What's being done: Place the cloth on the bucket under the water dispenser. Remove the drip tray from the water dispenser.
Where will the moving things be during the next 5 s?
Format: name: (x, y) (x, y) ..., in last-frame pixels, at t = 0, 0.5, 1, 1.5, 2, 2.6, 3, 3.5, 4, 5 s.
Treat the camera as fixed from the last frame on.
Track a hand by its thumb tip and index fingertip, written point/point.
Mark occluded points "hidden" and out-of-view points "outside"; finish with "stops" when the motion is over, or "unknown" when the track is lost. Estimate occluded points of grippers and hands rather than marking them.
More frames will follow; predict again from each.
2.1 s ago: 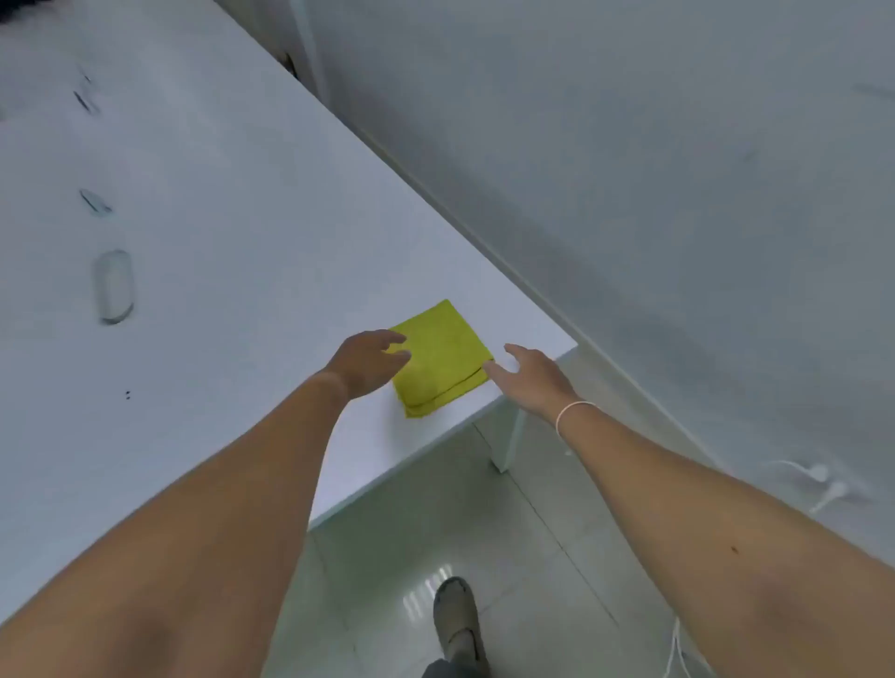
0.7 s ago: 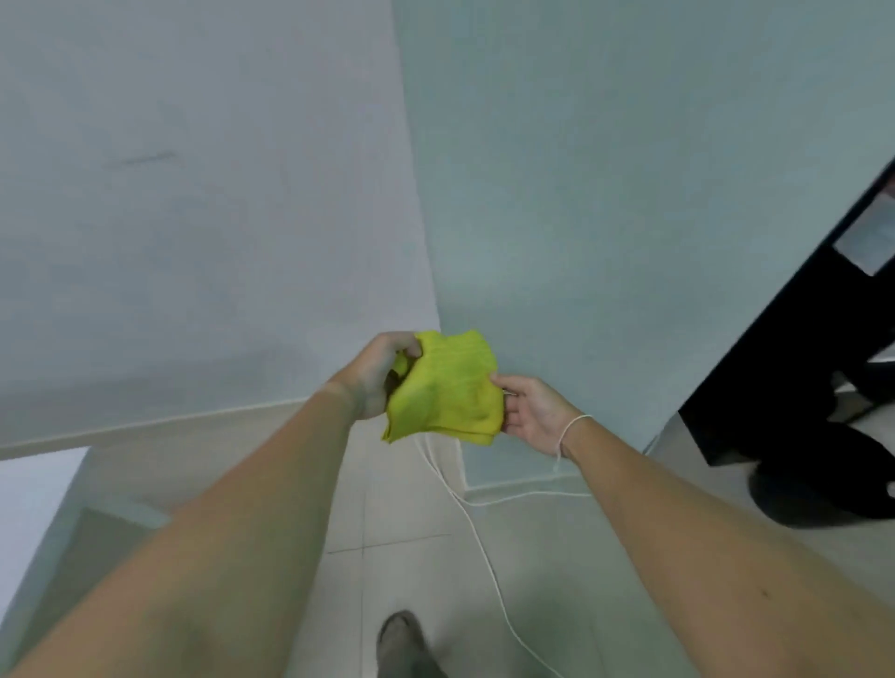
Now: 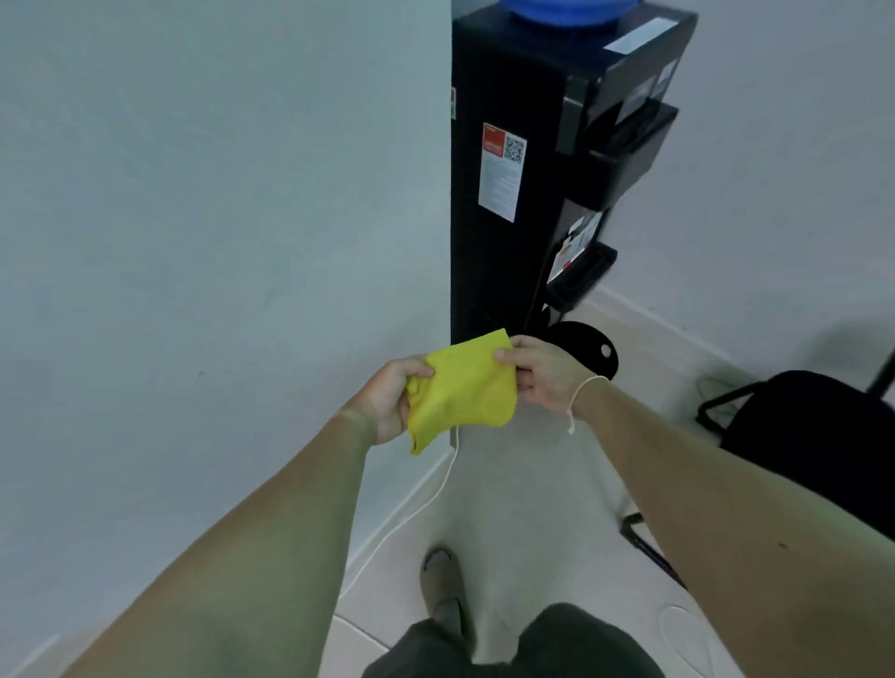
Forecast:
yellow cloth: (463, 389) (520, 343) (581, 315) (608, 291) (633, 263) (653, 303) (642, 347) (597, 372) (608, 380) (608, 380)
left hand: (433, 375)/(455, 366) (485, 331)/(489, 321) (551, 305)/(544, 298) (582, 281)/(576, 278) (621, 266)/(618, 257) (635, 308)/(632, 298) (629, 348)/(622, 342) (585, 370)/(574, 367) (591, 342)/(576, 342) (562, 294)/(566, 304)
right hand: (492, 354)/(491, 351) (541, 308)/(536, 308) (598, 279)/(590, 278) (624, 260)/(621, 258) (633, 238)/(636, 234) (651, 281)/(661, 278) (648, 328)/(654, 326) (608, 351)/(601, 352) (623, 313)/(610, 312) (605, 246)/(598, 255)

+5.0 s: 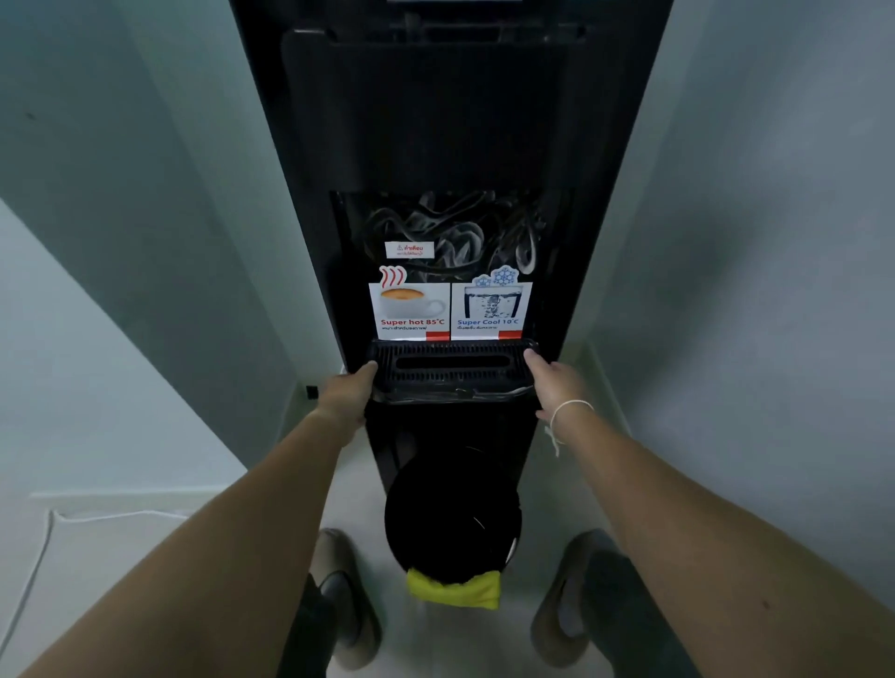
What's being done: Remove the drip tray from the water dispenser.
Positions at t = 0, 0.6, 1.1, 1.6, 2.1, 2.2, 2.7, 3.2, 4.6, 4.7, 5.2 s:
black drip tray: (452, 383) (450, 374) (430, 480) (392, 495) (423, 494) (421, 491) (412, 515) (422, 512) (381, 524) stops
black slotted drip tray grille: (452, 365) (449, 353) (430, 468) (400, 487) (432, 498) (431, 495) (422, 509) (438, 504) (449, 472) (449, 470) (450, 465)
left hand: (374, 363)/(379, 386) (373, 347)/(385, 351) (358, 461)/(367, 465) (380, 478)/(361, 476) (432, 489)/(407, 468) (433, 489)/(415, 468) (429, 481)/(426, 502) (437, 481)/(434, 504) (402, 482)/(399, 512) stops
right hand: (528, 352)/(533, 368) (521, 343)/(515, 350) (495, 462)/(505, 468) (469, 514)/(470, 509) (438, 479)/(431, 490) (431, 478)/(425, 485) (420, 499)/(409, 506) (429, 487)/(422, 499) (499, 517)/(485, 497) (499, 516)/(489, 494) (502, 499)/(482, 470)

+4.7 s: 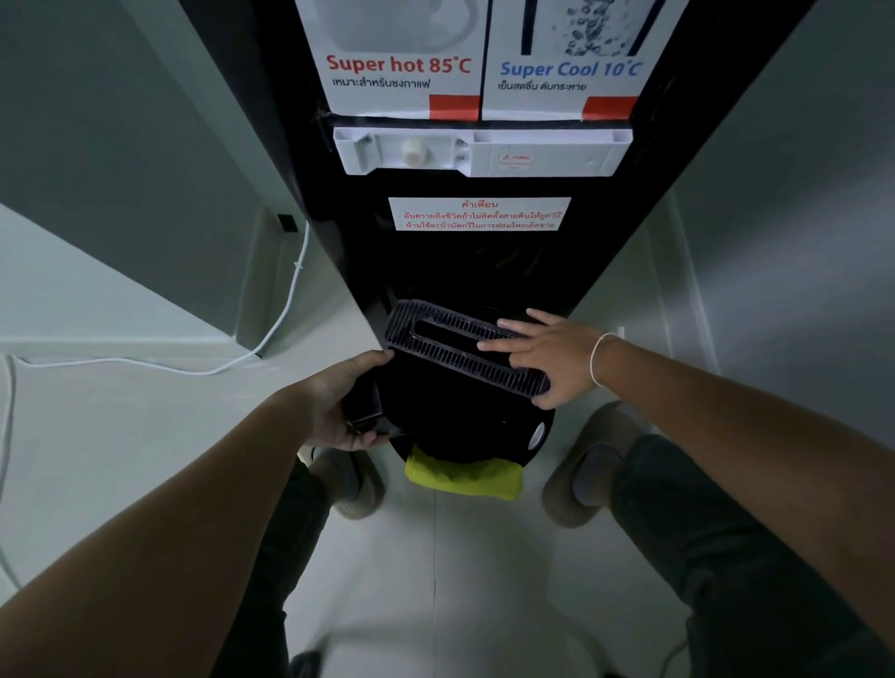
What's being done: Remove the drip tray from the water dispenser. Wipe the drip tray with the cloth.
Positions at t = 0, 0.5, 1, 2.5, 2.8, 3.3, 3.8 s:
yellow cloth: (464, 475) (464, 475) (432, 473) (499, 395) (505, 421) stops
black drip tray: (369, 407) (379, 407) (383, 416) (401, 490) (399, 468) (410, 418) (412, 397)
black slotted drip tray grille: (464, 348) (466, 339) (463, 369) stops
left hand: (398, 357)/(394, 391) (398, 359)/(399, 390) (380, 393)/(381, 397) (350, 503)/(380, 540) (319, 491)/(342, 535) (295, 432)/(313, 442) (318, 440)/(365, 465)
right hand: (527, 402)/(514, 371) (532, 378)/(507, 338) (452, 488)/(447, 467) (507, 382)/(503, 377) (491, 380)/(473, 401) unknown

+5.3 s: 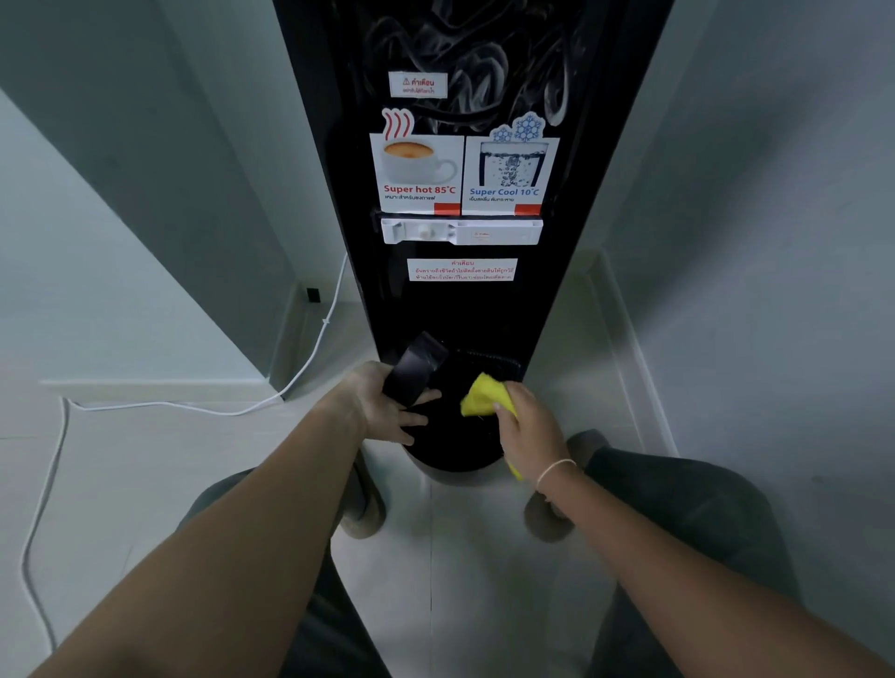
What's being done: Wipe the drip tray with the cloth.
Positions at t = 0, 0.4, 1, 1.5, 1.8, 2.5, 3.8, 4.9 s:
yellow cloth: (489, 400) (429, 368) (445, 359) (509, 363) (503, 387) (522, 393) (569, 315) (590, 303)
black drip tray: (415, 370) (420, 380) (427, 395) (445, 384) (427, 384) (440, 302) (527, 127) (465, 212)
right hand: (501, 406)/(493, 397) (431, 370)/(441, 339) (456, 337)/(448, 347) (522, 335)/(515, 345) (500, 360)/(497, 365) (512, 365)/(497, 367) (574, 233)/(538, 258) (596, 235)/(587, 266)

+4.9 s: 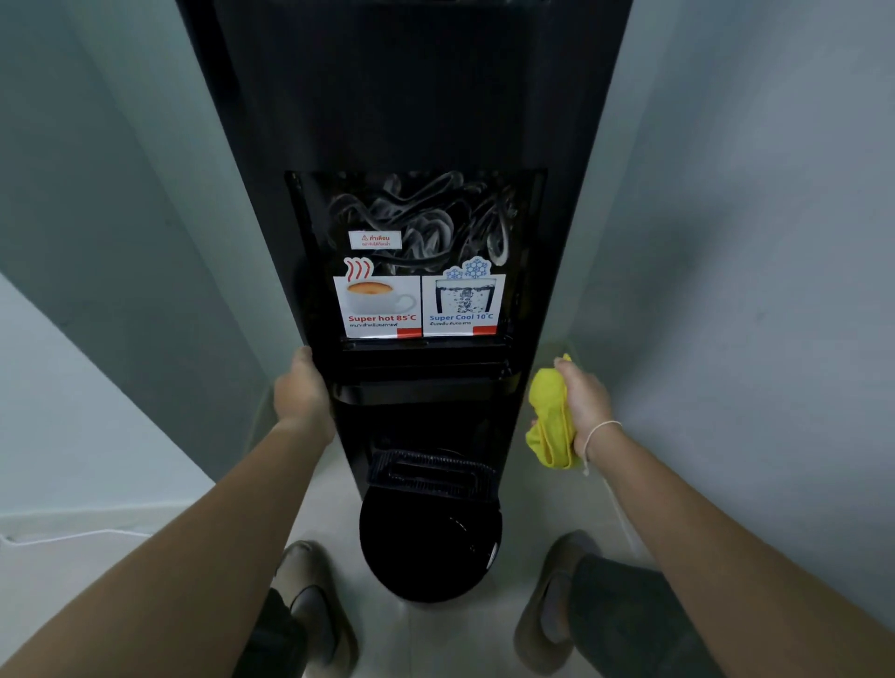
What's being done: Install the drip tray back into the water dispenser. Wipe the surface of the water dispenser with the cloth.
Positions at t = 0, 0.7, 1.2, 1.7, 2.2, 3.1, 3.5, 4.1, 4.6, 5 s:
yellow cloth: (551, 418) (457, 406) (404, 375) (386, 350) (381, 345) (408, 357) (487, 295) (404, 207) (416, 240) (381, 312)
left hand: (311, 349)/(320, 364) (456, 361)/(475, 367) (388, 354)/(399, 319) (405, 314)/(415, 281) (373, 314)/(394, 326) (376, 312)/(387, 310) (295, 278)/(303, 276) (255, 205)/(293, 193) (244, 226)/(285, 212) (227, 218)/(284, 213)
right hand: (548, 356)/(545, 380) (476, 356)/(439, 306) (454, 388)/(471, 342) (456, 347)/(426, 364) (448, 318)/(410, 334) (475, 314)/(435, 316) (509, 274)/(499, 246) (365, 236)/(355, 181) (380, 279)/(367, 243) (423, 331)/(395, 323)

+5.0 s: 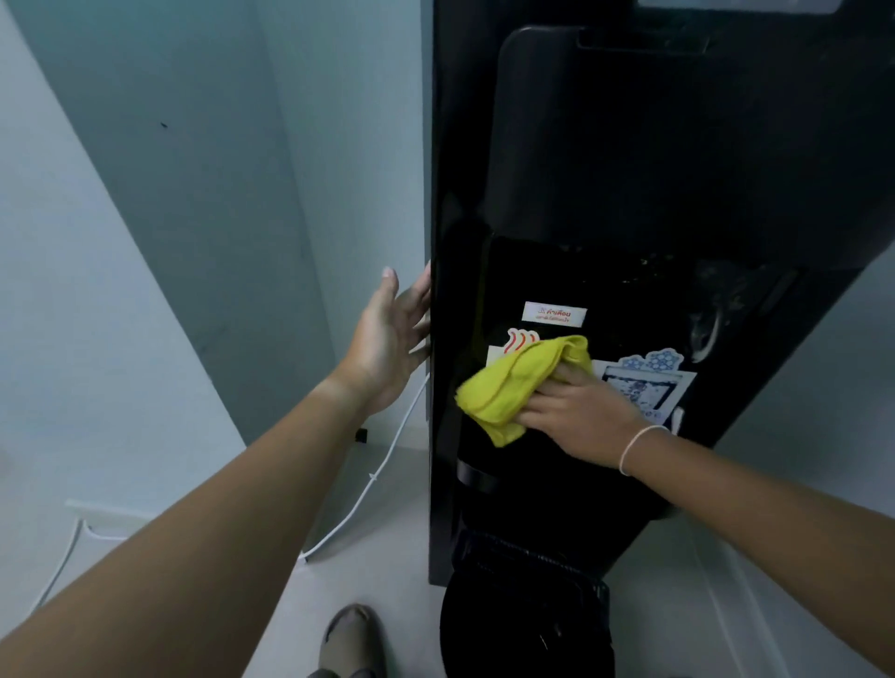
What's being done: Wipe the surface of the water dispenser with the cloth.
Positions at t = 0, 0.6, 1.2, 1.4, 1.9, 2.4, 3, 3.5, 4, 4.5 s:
yellow cloth: (517, 383) (492, 382) (548, 389) (655, 401) (756, 296) (631, 305) (779, 299) (480, 262) (489, 267) (513, 350)
left hand: (394, 268)/(445, 266) (396, 274)/(442, 276) (407, 281)/(447, 277) (424, 292)/(455, 280) (466, 239)/(465, 230) (450, 237)/(455, 235) (436, 253)/(479, 269) (393, 269)/(471, 277) (407, 278)/(471, 275) (406, 280)/(466, 280)
right hand: (565, 414)/(532, 399) (530, 418)/(495, 404) (579, 429)/(548, 418) (692, 441)/(654, 435) (676, 334)/(678, 279) (576, 345)/(557, 303) (699, 328)/(709, 277) (470, 294)/(461, 271) (482, 306)/(472, 283) (535, 391)/(519, 368)

